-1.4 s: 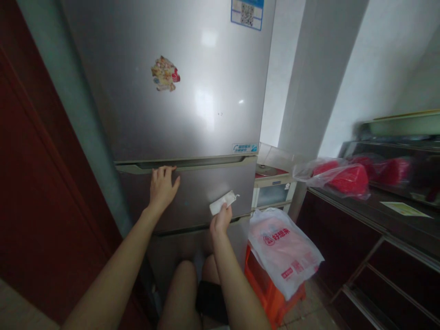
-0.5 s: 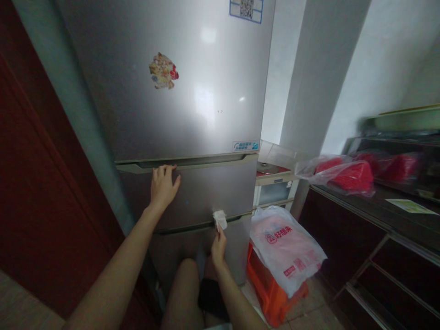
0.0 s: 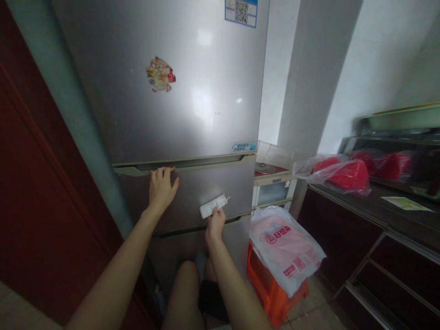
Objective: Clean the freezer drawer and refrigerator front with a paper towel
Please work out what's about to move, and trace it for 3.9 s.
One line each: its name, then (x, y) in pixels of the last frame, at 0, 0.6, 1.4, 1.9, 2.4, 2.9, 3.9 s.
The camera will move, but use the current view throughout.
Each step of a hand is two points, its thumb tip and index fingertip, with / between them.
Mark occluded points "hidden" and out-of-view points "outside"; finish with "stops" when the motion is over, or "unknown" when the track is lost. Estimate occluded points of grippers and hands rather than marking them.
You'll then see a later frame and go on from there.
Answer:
white paper towel: (214, 205) (212, 166) (212, 219) (202, 165) (198, 214) (198, 247) (96, 190)
left hand: (178, 178)/(175, 170) (173, 177)/(174, 169) (169, 177)/(176, 169) (166, 178)/(175, 168) (163, 175)/(171, 167) (194, 229)/(194, 214) (101, 200)/(105, 190)
right hand: (217, 204)/(210, 205) (216, 180)/(207, 168) (217, 230)/(211, 230) (210, 176)/(198, 171) (204, 225)/(198, 225) (197, 231)/(195, 232) (217, 173)/(209, 167)

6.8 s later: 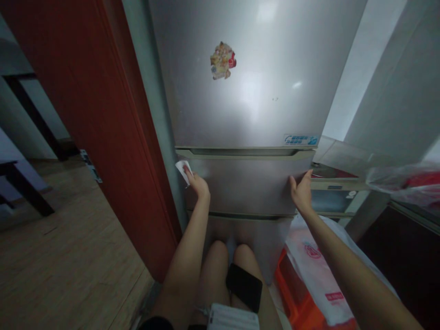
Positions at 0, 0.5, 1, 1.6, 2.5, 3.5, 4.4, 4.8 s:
white paper towel: hidden (192, 187) (193, 188) (206, 181) (205, 170) (197, 175) (211, 201) (214, 170)

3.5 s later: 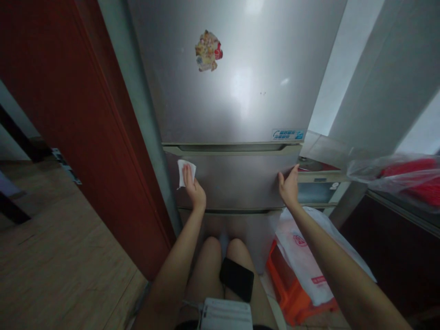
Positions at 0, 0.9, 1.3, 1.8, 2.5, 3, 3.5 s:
white paper towel: (186, 173) (202, 199) (204, 167) (212, 191) (193, 176) (192, 190) (179, 202)
left hand: (196, 179)/(191, 163) (210, 202)/(202, 193) (215, 171)/(206, 158) (218, 203)/(222, 187) (201, 185)/(195, 174) (199, 203)/(199, 186) (186, 211)/(180, 200)

